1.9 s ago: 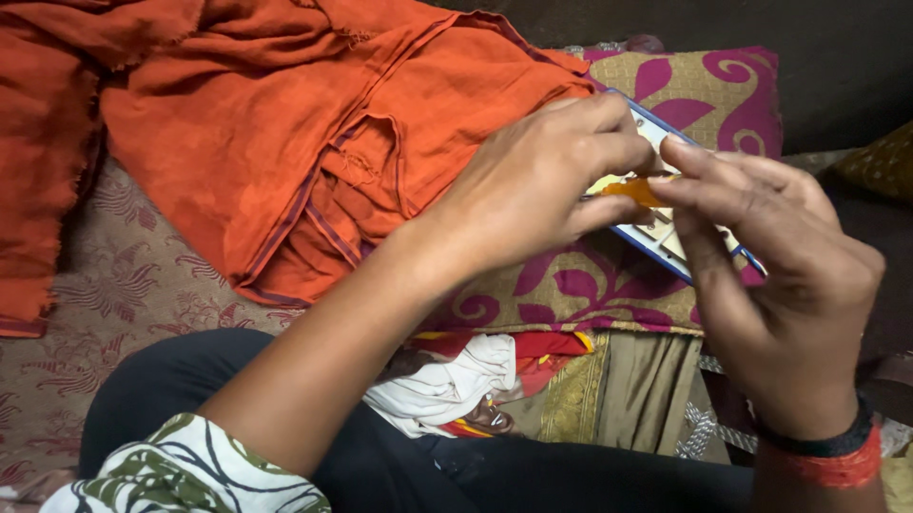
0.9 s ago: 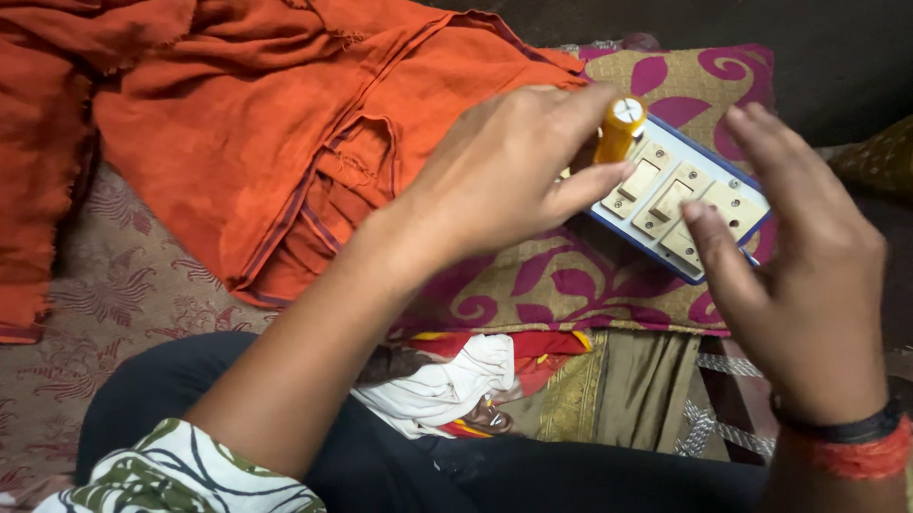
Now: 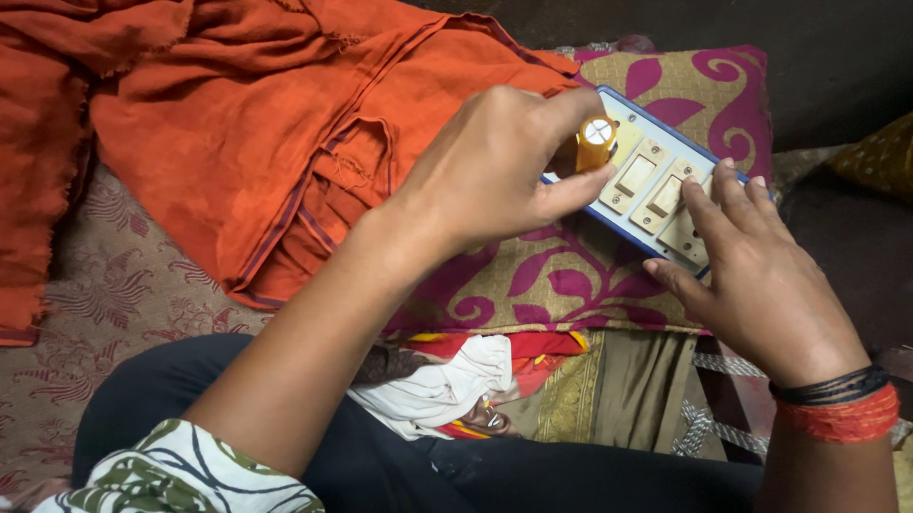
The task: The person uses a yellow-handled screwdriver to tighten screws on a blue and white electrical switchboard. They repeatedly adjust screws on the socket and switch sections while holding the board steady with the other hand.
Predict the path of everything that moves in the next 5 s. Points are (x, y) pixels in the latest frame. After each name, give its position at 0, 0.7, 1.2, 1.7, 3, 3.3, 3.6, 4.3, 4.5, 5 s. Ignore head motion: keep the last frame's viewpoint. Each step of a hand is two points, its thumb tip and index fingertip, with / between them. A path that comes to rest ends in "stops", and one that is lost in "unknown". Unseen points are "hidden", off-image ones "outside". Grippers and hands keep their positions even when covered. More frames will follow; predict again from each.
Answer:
yellow-handled screwdriver: (592, 151) (587, 154) (593, 158) (590, 149) (608, 198) (610, 207) (610, 202) (614, 200) (619, 199) (624, 191)
left hand: (608, 174)/(595, 115) (620, 166)/(590, 119) (620, 170)/(596, 120) (621, 163)/(593, 115) (616, 216)/(606, 165) (621, 221)/(610, 172) (606, 224)/(610, 193) (611, 219)/(620, 181) (624, 216)/(617, 170) (622, 210)/(631, 170)
right hand: (648, 266)/(696, 180) (641, 276)/(695, 179) (641, 277)/(697, 179) (640, 277)/(698, 179) (624, 243)/(670, 171) (634, 220)/(655, 191) (643, 218)/(634, 187) (643, 211)/(632, 171) (625, 221)/(653, 162) (652, 201)/(652, 166)

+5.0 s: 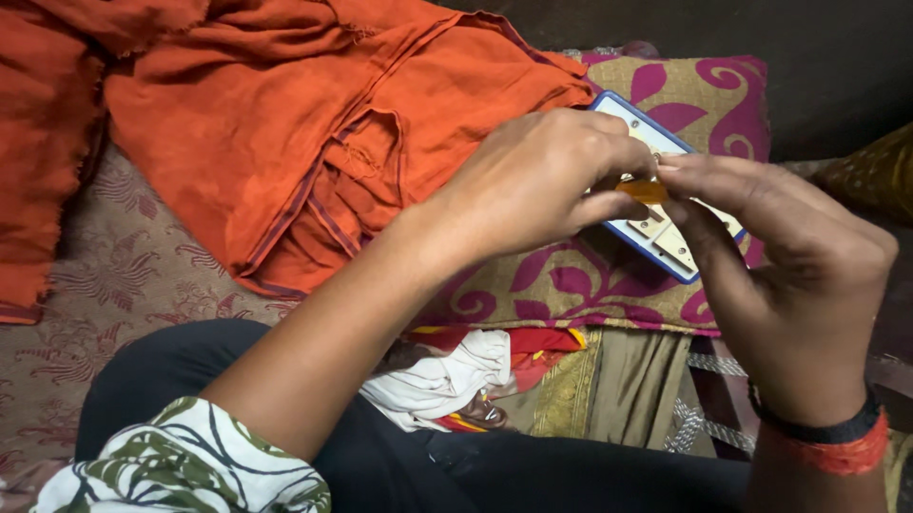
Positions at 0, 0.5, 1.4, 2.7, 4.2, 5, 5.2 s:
yellow-handled screwdriver: (639, 191) (641, 176) (630, 159) (622, 174) (639, 182) (643, 185) (621, 194)
left hand: (634, 210)/(644, 171) (642, 202)/(636, 156) (613, 184)/(637, 133) (611, 202)/(641, 151) (633, 204)/(648, 159) (638, 204)/(635, 156) (618, 213)/(641, 167)
right hand: (669, 201)/(672, 166) (674, 180)/(688, 163) (682, 186)/(686, 153) (631, 201)/(666, 147) (665, 190)/(677, 159) (672, 198)/(696, 160) (646, 214)/(672, 174)

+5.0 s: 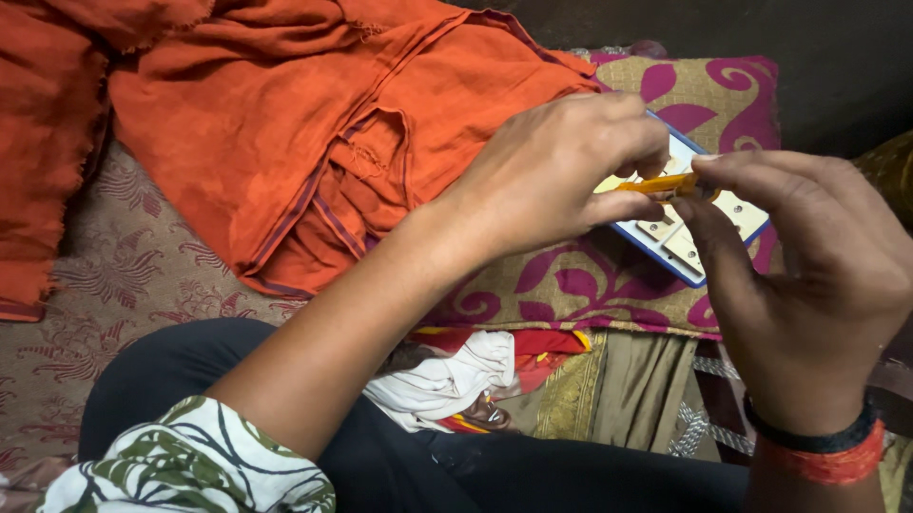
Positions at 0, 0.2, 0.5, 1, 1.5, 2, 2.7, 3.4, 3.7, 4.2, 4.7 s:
yellow-handled screwdriver: (653, 187) (631, 196) (638, 191) (621, 197) (619, 126) (614, 136) (612, 152) (631, 168) (651, 189) (643, 186) (639, 196)
left hand: (647, 206)/(645, 158) (627, 215)/(651, 169) (627, 212)/(647, 179) (617, 209)/(616, 169) (642, 160)/(624, 100) (625, 165)/(626, 102) (612, 177)/(624, 132) (622, 189)/(638, 143) (636, 196)/(645, 165) (634, 204)/(648, 155) (646, 224)/(654, 174)
right hand: (684, 201)/(710, 162) (656, 216)/(684, 177) (651, 210)/(682, 177) (673, 205)/(701, 177) (730, 175)/(749, 158) (724, 175)/(746, 163) (730, 183)/(748, 165) (672, 208)/(710, 173) (649, 206)/(691, 187) (670, 198)/(684, 158) (675, 202)/(678, 167)

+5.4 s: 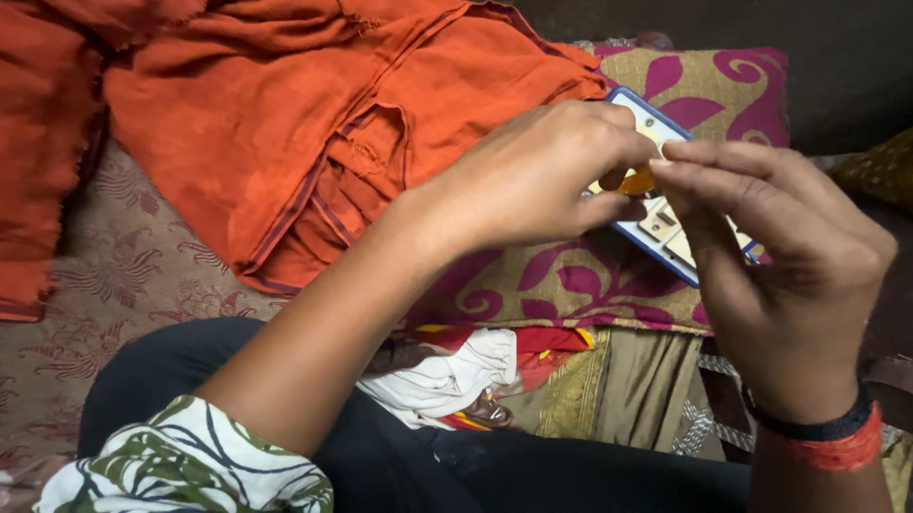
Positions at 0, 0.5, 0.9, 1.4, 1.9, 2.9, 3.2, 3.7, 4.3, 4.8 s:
yellow-handled screwdriver: (636, 182) (620, 122) (614, 125) (612, 134) (632, 159) (626, 194) (628, 188) (631, 187) (636, 189) (643, 189)
left hand: (630, 209)/(639, 174) (633, 156)/(612, 114) (625, 157)/(594, 121) (625, 159)/(606, 126) (638, 188)/(616, 148) (618, 211)/(618, 169) (613, 208)/(629, 175) (635, 207)/(627, 163) (652, 208)/(633, 164) (639, 204)/(633, 163)
right hand: (669, 189)/(664, 158) (654, 247)/(717, 127) (639, 272)/(691, 150) (635, 272)/(689, 152) (653, 223)/(693, 137) (630, 209)/(666, 187) (649, 202)/(666, 175) (649, 199)/(678, 165) (646, 196)/(678, 163) (645, 216)/(677, 157)

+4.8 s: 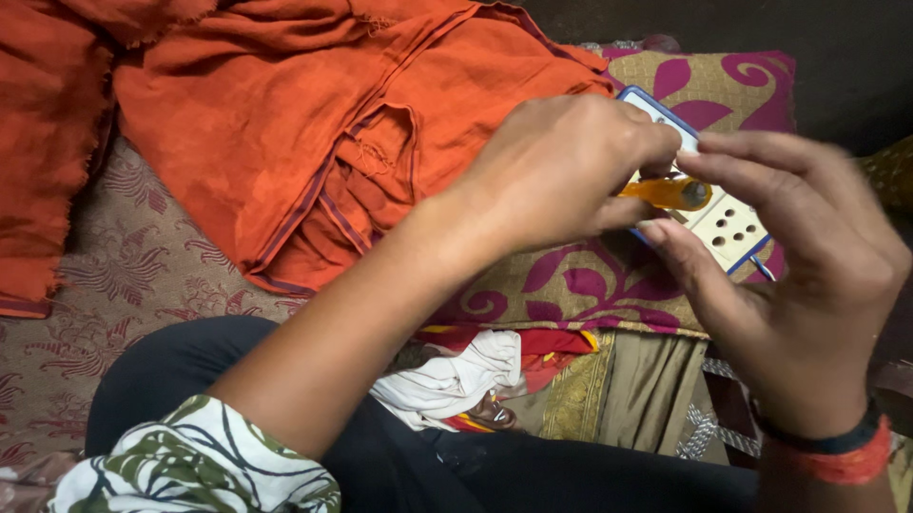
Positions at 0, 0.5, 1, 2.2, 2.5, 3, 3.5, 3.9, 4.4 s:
yellow-handled screwdriver: (660, 192) (659, 185) (657, 188) (656, 187) (644, 185) (657, 124) (650, 117) (652, 126) (658, 147)
left hand: (656, 208)/(650, 166) (652, 205)/(652, 167) (652, 210)/(656, 168) (668, 210)/(671, 159) (653, 208)/(670, 165) (680, 139)/(658, 82) (678, 130)/(639, 86) (675, 140)/(663, 60) (673, 169)/(666, 96)
right hand: (663, 220)/(698, 161) (690, 200)/(697, 164) (691, 198)/(699, 160) (679, 198)/(700, 168) (674, 201)/(671, 175) (639, 270)/(699, 153) (639, 275)/(696, 164) (638, 273)/(695, 162) (639, 269)/(690, 159)

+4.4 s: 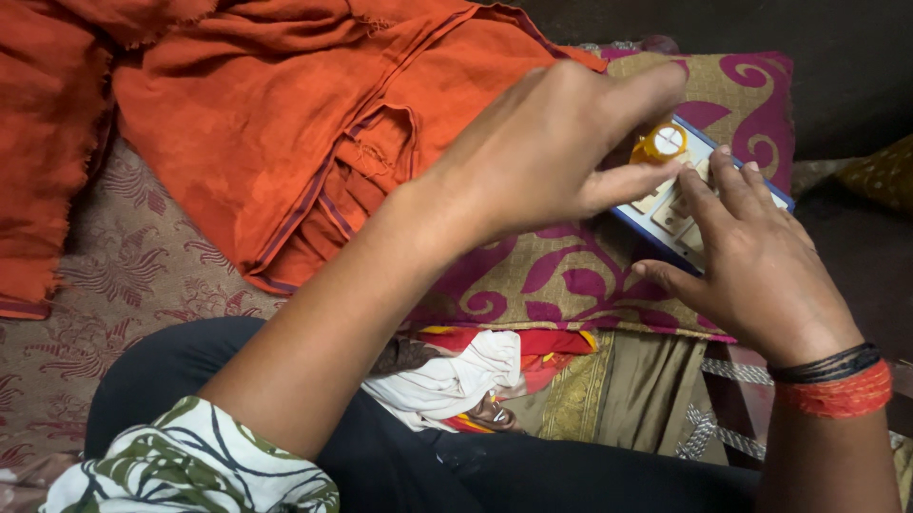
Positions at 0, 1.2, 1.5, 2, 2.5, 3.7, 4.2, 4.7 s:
yellow-handled screwdriver: (655, 148) (661, 193) (666, 197) (641, 205) (652, 191) (652, 195) (641, 135) (634, 145)
left hand: (669, 169)/(662, 97) (648, 205)/(670, 171) (661, 213)/(679, 160) (635, 219)/(650, 198) (649, 211)/(643, 163) (676, 220)/(663, 165) (654, 163)/(649, 94) (642, 168)/(649, 102)
right hand: (637, 270)/(687, 160) (685, 206)/(696, 173) (662, 217)/(703, 168) (673, 223)/(666, 193) (684, 202)/(694, 170) (673, 207)/(696, 179) (649, 277)/(708, 161) (646, 282)/(697, 169)

